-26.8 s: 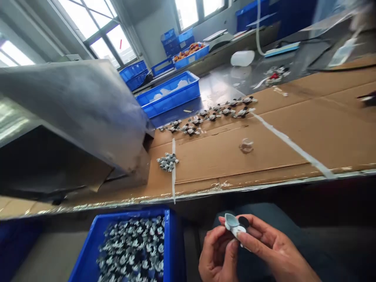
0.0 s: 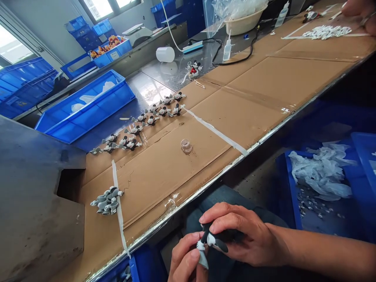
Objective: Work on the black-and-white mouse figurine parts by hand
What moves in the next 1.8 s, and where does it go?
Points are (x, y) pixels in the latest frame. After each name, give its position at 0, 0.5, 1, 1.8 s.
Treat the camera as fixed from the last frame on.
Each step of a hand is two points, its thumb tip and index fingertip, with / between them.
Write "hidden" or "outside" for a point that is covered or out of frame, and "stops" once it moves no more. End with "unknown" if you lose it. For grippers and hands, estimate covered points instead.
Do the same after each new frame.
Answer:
right hand: (217, 239)/(211, 235) (218, 250)/(209, 231) (220, 252)/(207, 227) (212, 241)/(207, 231)

